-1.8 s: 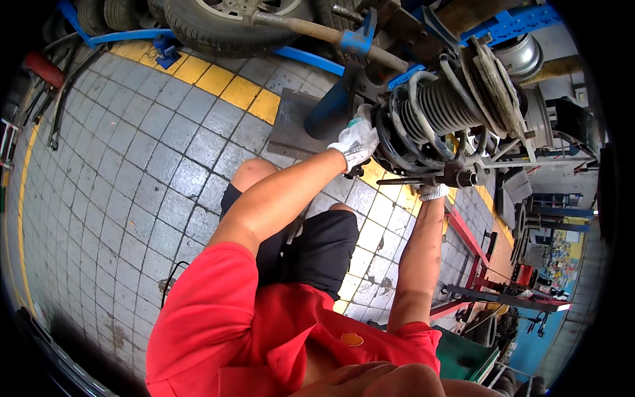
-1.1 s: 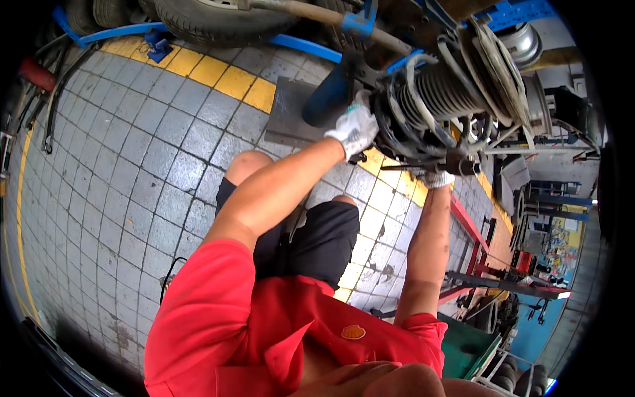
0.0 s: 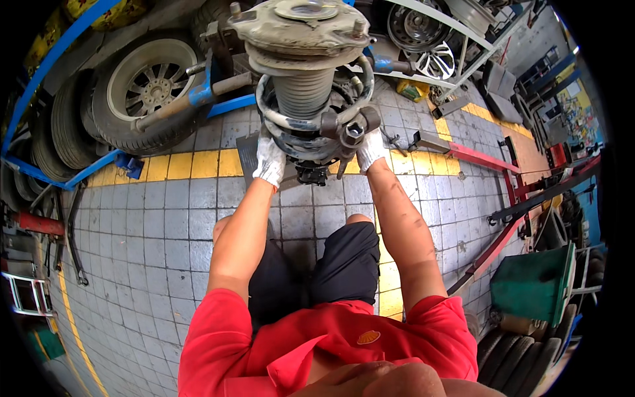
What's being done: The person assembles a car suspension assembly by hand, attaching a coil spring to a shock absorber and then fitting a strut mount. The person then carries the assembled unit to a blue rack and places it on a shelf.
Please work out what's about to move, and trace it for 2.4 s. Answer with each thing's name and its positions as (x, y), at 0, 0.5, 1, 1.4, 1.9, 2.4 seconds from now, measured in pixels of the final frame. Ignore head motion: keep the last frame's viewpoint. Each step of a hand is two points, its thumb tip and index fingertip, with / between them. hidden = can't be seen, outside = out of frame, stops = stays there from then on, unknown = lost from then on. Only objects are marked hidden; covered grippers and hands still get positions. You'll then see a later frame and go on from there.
strut assembly with coil spring: (306, 99) (297, 100) (298, 93) (291, 86) (294, 94) (274, 92)
left hand: (273, 121)/(282, 113) (281, 137)/(286, 127) (317, 138)/(297, 118) (314, 147)/(305, 133) (305, 156)/(296, 137) (295, 148)/(291, 137)
right hand: (351, 114)/(346, 108) (351, 118)/(347, 110) (353, 119)/(349, 110) (345, 119)/(342, 120) (340, 124)/(339, 125) (350, 127)/(339, 120)

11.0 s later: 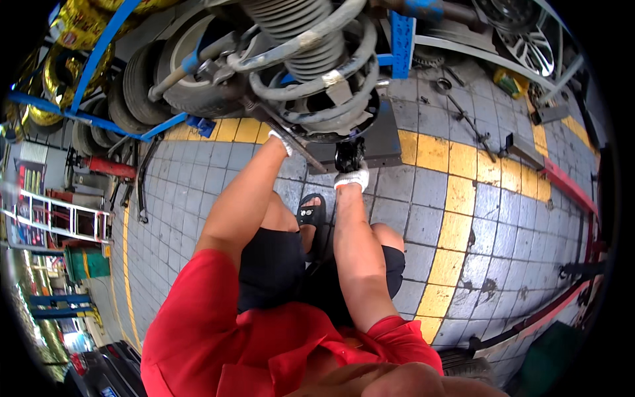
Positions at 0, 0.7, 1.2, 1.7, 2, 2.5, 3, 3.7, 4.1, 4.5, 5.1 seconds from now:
strut assembly with coil spring: (310, 58) (263, 60) (261, 62) (284, 59) (305, 70) (317, 66) (371, 89) (269, 77) (256, 74) (244, 64) (233, 44)
right hand: (361, 157)/(357, 146) (355, 157)/(348, 152) (348, 162)/(346, 158) (351, 157)/(351, 164) (384, 86)/(385, 78) (370, 69)/(370, 71) (410, 111)/(407, 97) (371, 76)/(371, 80) (370, 80)/(365, 81) (363, 73)/(364, 72) (367, 73)/(365, 78)

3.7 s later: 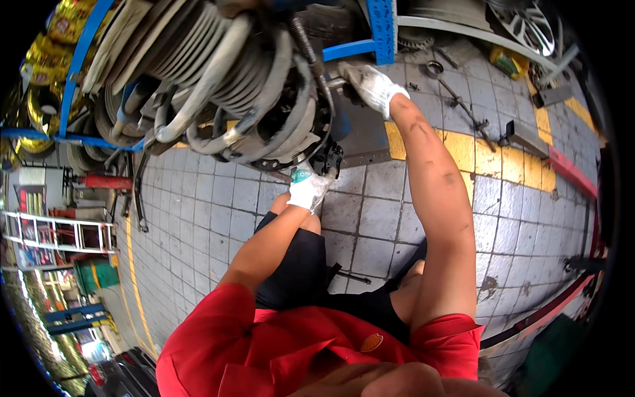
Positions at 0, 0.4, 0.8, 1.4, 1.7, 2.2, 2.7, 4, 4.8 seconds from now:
strut assembly with coil spring: (233, 84) (218, 85) (201, 77) (184, 61) (186, 60) (191, 55) (197, 69) (278, 69) (266, 63)
black metal wrench bar: (352, 277) (352, 277) (352, 277) (352, 277) (352, 277) (352, 277) hidden (480, 189) (439, 68)
left hand: (333, 170)/(305, 149) (335, 169)/(309, 147) (332, 167)/(306, 147) (331, 168)/(310, 149) (333, 168)/(312, 148) (337, 169)/(315, 148) (336, 173)/(302, 149) (324, 249)/(310, 198) (279, 172)/(226, 81)
right hand: (340, 73)/(344, 76) (337, 80)/(336, 79) (329, 72)/(335, 68) (333, 72)/(336, 76) (327, 68)/(333, 69) (315, 68)/(328, 76) (379, 223)/(377, 223) (476, 170)/(471, 165) outside/(461, 29)

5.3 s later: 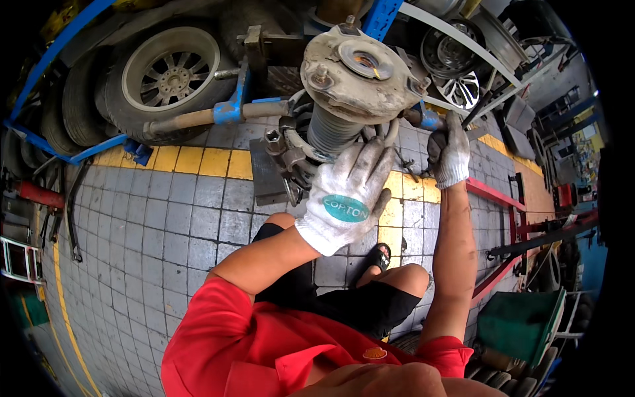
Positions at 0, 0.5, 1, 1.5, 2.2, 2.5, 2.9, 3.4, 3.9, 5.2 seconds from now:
strut assembly with coil spring: (342, 119) (332, 120) (331, 118) (331, 110) (335, 102) (354, 72) stops
black metal wrench bar: (435, 149) (469, 105) (472, 111) (470, 104) (429, 24) (496, 73) hidden hidden hidden hidden
left hand: (383, 194)/(389, 153) (377, 194)/(388, 150) (375, 196)/(386, 159) (369, 194)/(383, 154) (377, 181)/(376, 156) (413, 190)/(388, 142) (520, 1)/outside unknown
right hand: (451, 112)/(440, 124) (443, 100)/(435, 114) (441, 101)/(432, 110) (437, 99)/(426, 111) (442, 51)/(431, 42) (489, 124)/(479, 121) (545, 76)/(528, 72) outside unknown

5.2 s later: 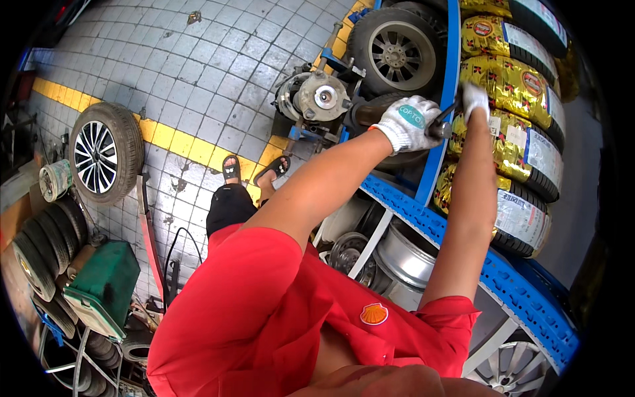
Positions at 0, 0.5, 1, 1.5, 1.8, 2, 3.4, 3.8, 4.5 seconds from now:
black metal wrench bar: (447, 110) (443, 164) (434, 156) (396, 180) (399, 182) (404, 150) hidden hidden (437, 149)
left hand: (439, 141)/(434, 118) (435, 136)/(435, 108) (432, 135)/(437, 104) (423, 123)/(431, 117) (422, 118)/(428, 114) (415, 118)/(431, 115) (436, 141)/(441, 115) (437, 136)/(431, 106) (432, 131)/(434, 101)
right hand: (462, 81)/(458, 87) (453, 172)/(441, 174) (448, 179)/(438, 181) (406, 200)/(397, 201) (406, 197)/(397, 199) (415, 181)/(406, 181) (377, 134)/(395, 144) (416, 39)/(426, 47) (440, 172)/(447, 160)

